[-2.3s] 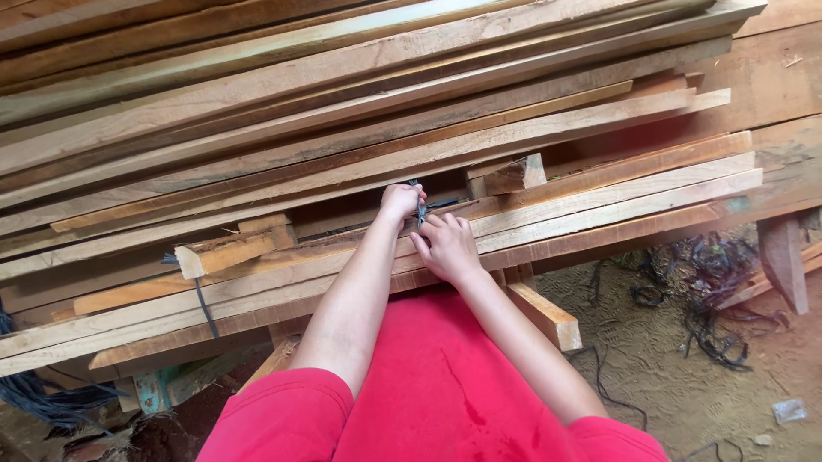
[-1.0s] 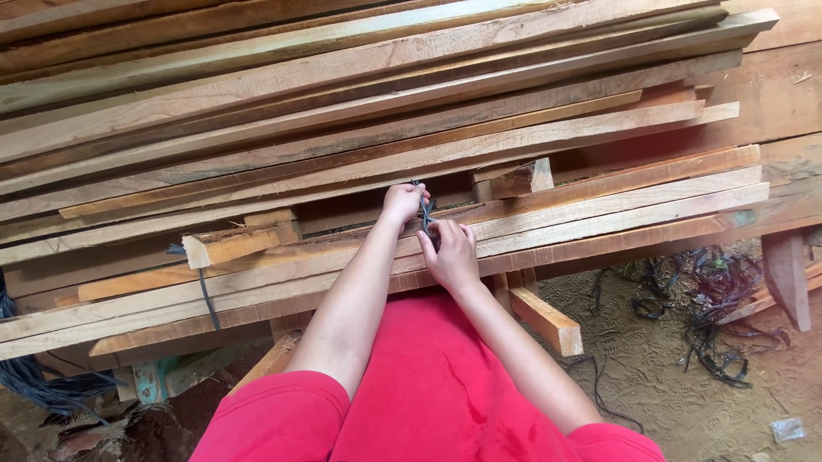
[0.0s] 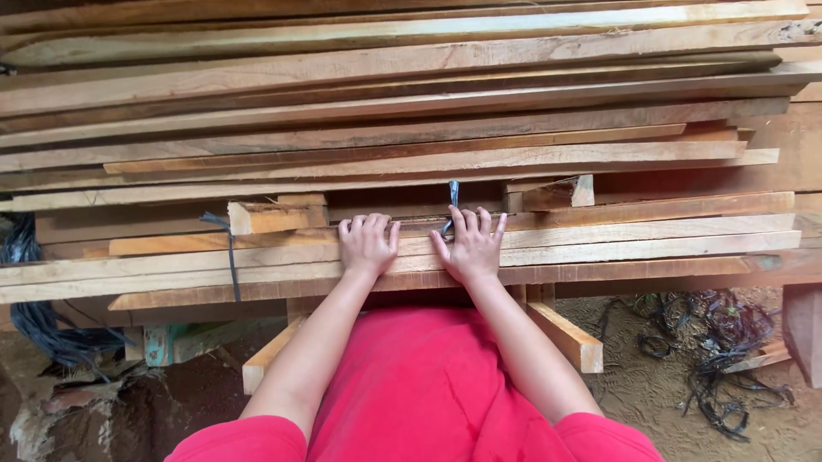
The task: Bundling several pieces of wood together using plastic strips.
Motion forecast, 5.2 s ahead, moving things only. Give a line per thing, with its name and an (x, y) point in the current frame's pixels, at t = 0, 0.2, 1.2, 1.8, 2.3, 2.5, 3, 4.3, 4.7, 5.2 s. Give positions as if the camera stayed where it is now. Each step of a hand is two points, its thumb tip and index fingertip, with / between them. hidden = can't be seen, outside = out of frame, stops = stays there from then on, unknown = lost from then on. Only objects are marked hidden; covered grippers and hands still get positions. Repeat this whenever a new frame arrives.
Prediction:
bundle of wooden slats: (411, 254) (416, 255) (413, 248) (407, 254) (394, 256) (392, 258) (384, 265) (375, 264) (370, 259) (364, 259)
blue-black plastic strip: (451, 212) (451, 212) (456, 219) (462, 223) (474, 212) (474, 212) (481, 229) (474, 217) (467, 216) (469, 223)
left hand: (393, 226)/(388, 220) (394, 227)/(388, 222) (390, 212)/(387, 224) (390, 215)/(388, 224) (373, 309)/(382, 306) (367, 282)/(367, 295) (372, 281)/(382, 288) (338, 271)/(365, 281) (343, 259)/(364, 276) (310, 280)/(350, 268)
right hand: (434, 236)/(451, 208) (435, 235)/(451, 208) (447, 212)/(460, 212) (443, 218)/(453, 211) (397, 261)/(411, 221) (401, 260)/(418, 225) (393, 273)/(415, 225) (393, 265)/(412, 226) (387, 260)/(404, 227) (387, 269)/(402, 229)

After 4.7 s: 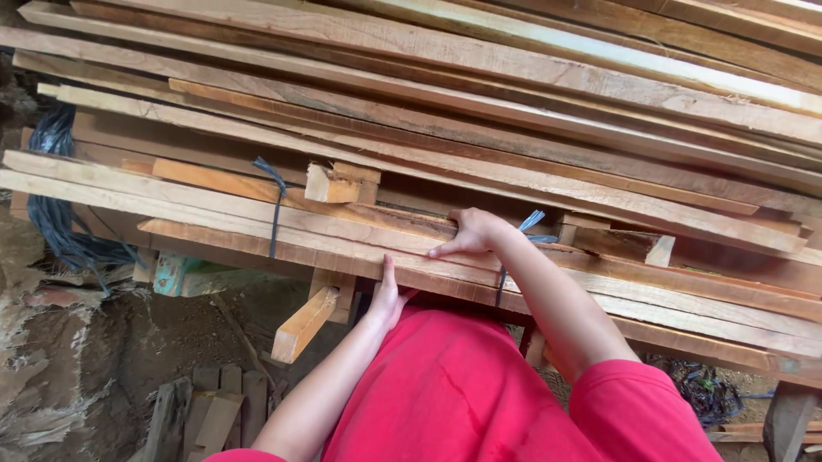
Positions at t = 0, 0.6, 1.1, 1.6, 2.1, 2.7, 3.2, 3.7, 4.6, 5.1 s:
bundle of wooden slats: (414, 249) (412, 249) (422, 241) (428, 240) (443, 243) (445, 242) (430, 241) (416, 241) (396, 239) (395, 237)
blue-black plastic strip: (524, 234) (530, 242) (540, 277) (541, 275) (569, 269) (570, 277) (499, 270) (505, 270) (499, 280) (497, 278)
left hand: (391, 243)/(396, 263) (356, 256)/(388, 253) (374, 230)/(401, 234) (394, 262)/(401, 267) (408, 263)/(418, 209) (406, 263)/(417, 215) (391, 225)/(405, 244) (377, 210)/(401, 225) (334, 218)/(363, 215) (349, 217)/(379, 224)
right hand: (432, 255)/(450, 226) (433, 265)/(451, 228) (437, 276)/(450, 225) (438, 272)/(451, 231) (479, 296)/(493, 222) (465, 274)/(488, 236) (423, 209)/(437, 223) (418, 214)/(433, 231) (374, 205)/(386, 220) (381, 206)/(389, 220)

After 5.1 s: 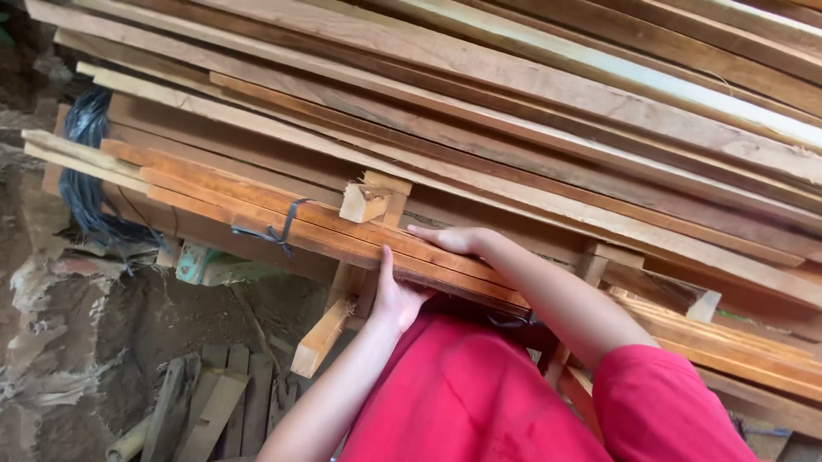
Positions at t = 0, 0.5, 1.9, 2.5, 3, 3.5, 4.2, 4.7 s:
bundle of wooden slats: (424, 262) (440, 275) (445, 272) (446, 272) (441, 270) (451, 270) (493, 422) outside
blue-black plastic strip: (527, 318) (531, 316) (563, 318) (560, 320) (562, 320) (586, 319) outside outside
left hand: (380, 241)/(407, 245) (398, 248)/(425, 255) (372, 244)/(394, 222) (376, 243)/(394, 221) (381, 242)/(397, 220) (374, 243)/(400, 214) (366, 429)/(410, 347) outside/(463, 436)
right hand: (414, 232)/(418, 242) (471, 258)/(475, 264) (470, 313)/(487, 267) (472, 310)/(488, 267) (473, 310)/(489, 265) (491, 318)/(512, 274) outside/(626, 448) outside

